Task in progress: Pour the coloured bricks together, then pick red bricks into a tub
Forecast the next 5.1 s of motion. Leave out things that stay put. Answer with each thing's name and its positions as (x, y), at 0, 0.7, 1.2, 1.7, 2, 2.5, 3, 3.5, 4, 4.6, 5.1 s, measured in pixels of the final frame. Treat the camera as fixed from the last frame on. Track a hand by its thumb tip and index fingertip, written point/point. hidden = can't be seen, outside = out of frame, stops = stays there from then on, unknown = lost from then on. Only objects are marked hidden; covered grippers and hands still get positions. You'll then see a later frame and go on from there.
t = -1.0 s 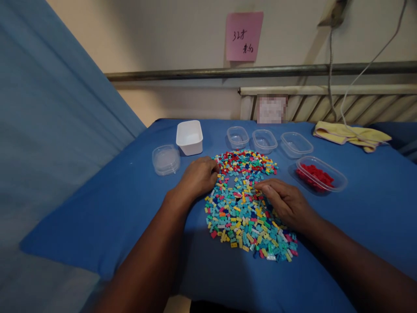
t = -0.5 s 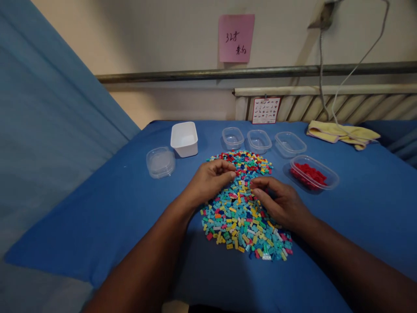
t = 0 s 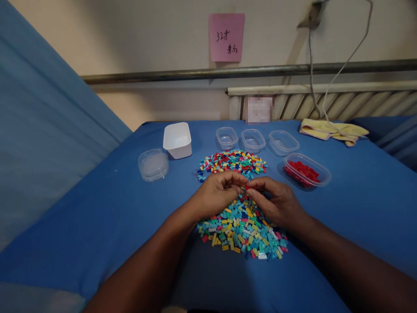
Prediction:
small red brick: (247, 187) (276, 165) hidden hidden hidden hidden hidden hidden hidden hidden hidden
small red brick: hidden hidden hidden hidden hidden hidden hidden (240, 182) (248, 188) (250, 189) (292, 158)
left hand: (245, 191)/(247, 186) (211, 174)/(214, 172) (212, 179)/(216, 177) (214, 184)/(219, 179) (214, 186)/(221, 178) (215, 187)/(221, 183) (216, 188)/(219, 188) (246, 185)/(237, 182) (251, 188)/(250, 190) (253, 189)/(252, 189) (218, 152)/(220, 171)
right hand: (249, 193)/(246, 191) (278, 172)/(273, 168) (286, 167)/(281, 162) (259, 190)/(253, 189) (257, 193)/(252, 193) (256, 194)/(250, 194) (256, 194)/(250, 194) (246, 201)/(241, 185) (250, 193)/(243, 185) (251, 195)/(249, 193) (291, 164)/(289, 160)

